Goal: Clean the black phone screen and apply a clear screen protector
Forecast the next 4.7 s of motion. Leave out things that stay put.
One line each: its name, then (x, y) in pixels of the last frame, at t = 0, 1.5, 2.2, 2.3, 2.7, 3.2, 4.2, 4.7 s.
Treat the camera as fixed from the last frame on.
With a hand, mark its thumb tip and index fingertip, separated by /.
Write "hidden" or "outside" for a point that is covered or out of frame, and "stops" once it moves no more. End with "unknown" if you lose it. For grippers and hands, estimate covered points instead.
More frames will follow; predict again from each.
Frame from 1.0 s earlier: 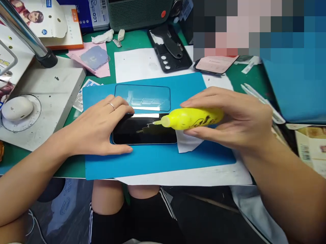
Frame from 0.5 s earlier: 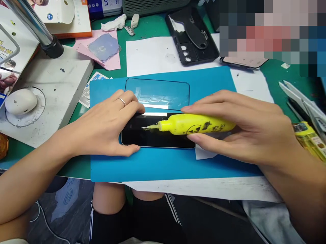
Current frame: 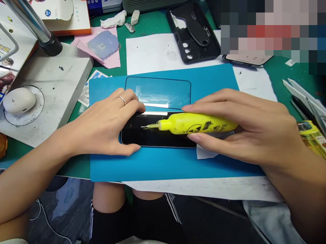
yellow squeeze bottle: (199, 123) (259, 99) (231, 60) (232, 61) (226, 66) stops
white cleaning cloth: (207, 150) (207, 150) (207, 150) (207, 150) (226, 131) (223, 129) (179, 130) (190, 148)
right hand: (185, 131)/(177, 111) (252, 113)/(243, 89) (213, 79)/(229, 47) (226, 82)/(248, 43) (213, 138)/(210, 131) (209, 134)/(199, 130) (151, 169)/(164, 124) (150, 176)/(165, 129)

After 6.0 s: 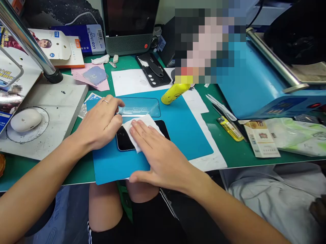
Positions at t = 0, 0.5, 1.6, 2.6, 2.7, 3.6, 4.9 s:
white cleaning cloth: (141, 131) (137, 142) (134, 146) (130, 141) (136, 143) (134, 142) (142, 140)
left hand: (120, 115)/(123, 111) (113, 111)/(118, 108) (113, 109)/(118, 110) (111, 108)/(117, 110) (112, 108)/(118, 110) (111, 108)/(117, 111) (113, 110)/(115, 111)
right hand: (130, 185)/(133, 130) (125, 195)/(126, 137) (110, 192)/(118, 137) (111, 188)/(116, 137) (116, 187)/(120, 138) (115, 186)/(122, 139) (123, 174)/(127, 134)

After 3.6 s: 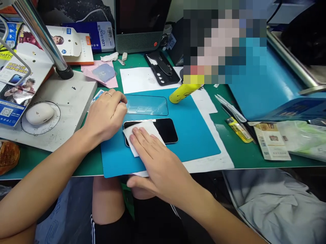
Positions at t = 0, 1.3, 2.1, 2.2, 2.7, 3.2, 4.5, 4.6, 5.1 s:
white cleaning cloth: (142, 137) (150, 136) (173, 135) (170, 125) (178, 137) (180, 128) (163, 132) (155, 125) (140, 128)
right hand: (123, 178)/(130, 134) (130, 168)/(135, 130) (155, 158)/(160, 124) (155, 155)/(162, 121) (155, 163)/(166, 124) (161, 158)/(169, 122) (140, 166)/(147, 126) (137, 166)/(143, 124) (117, 176)/(126, 124)

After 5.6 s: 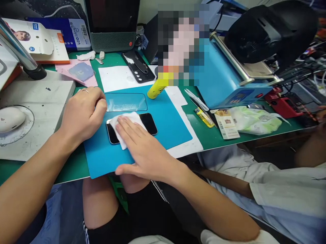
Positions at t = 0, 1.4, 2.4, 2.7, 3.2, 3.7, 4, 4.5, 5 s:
white cleaning cloth: (126, 129) (148, 124) (142, 128) (144, 131) (139, 126) (140, 131) (133, 129) (130, 132) (121, 128)
left hand: (101, 100)/(102, 106) (104, 100)/(103, 108) (105, 100)/(103, 109) (108, 102)/(103, 111) (108, 103)/(103, 112) (108, 102)/(103, 112) (107, 101)/(103, 112) (106, 101)/(102, 112) (104, 99)/(103, 110)
right hand: (111, 167)/(114, 120) (137, 165)/(141, 120) (131, 178)/(131, 126) (129, 177)/(131, 127) (129, 177)/(131, 126) (125, 172)/(126, 127) (121, 176)/(121, 127) (116, 183)/(114, 130) (110, 177)/(110, 127)

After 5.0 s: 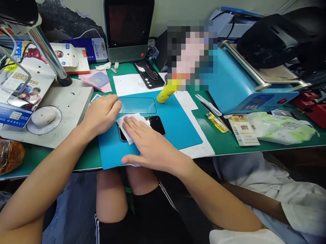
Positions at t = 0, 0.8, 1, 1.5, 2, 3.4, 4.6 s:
white cleaning cloth: (131, 127) (126, 133) (148, 134) (150, 122) (126, 129) (145, 129) (154, 120)
right hand: (120, 169)/(122, 127) (114, 176)/(118, 135) (134, 170)/(138, 132) (134, 151)/(140, 116) (106, 170)/(115, 125) (126, 169)/(132, 126) (133, 150)/(142, 114)

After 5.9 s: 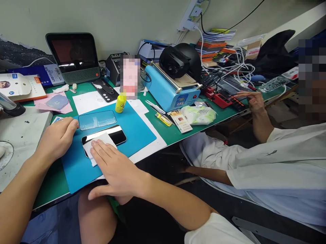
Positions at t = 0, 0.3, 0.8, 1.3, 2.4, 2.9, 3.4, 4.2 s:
white cleaning cloth: (98, 147) (105, 139) (115, 141) (95, 139) (98, 142) (115, 137) (123, 135) (96, 148)
left hand: (76, 122)/(76, 131) (77, 122)/(77, 132) (76, 121)/(76, 131) (77, 122)/(77, 132) (80, 123)/(79, 134) (82, 124)/(80, 135) stops
right hand: (83, 198)/(88, 145) (93, 182)/(97, 137) (101, 180)/(103, 136) (86, 185)/(90, 141) (88, 184)/(90, 144) (110, 169)/(108, 134) (118, 166)/(114, 132) (88, 199)/(87, 148)

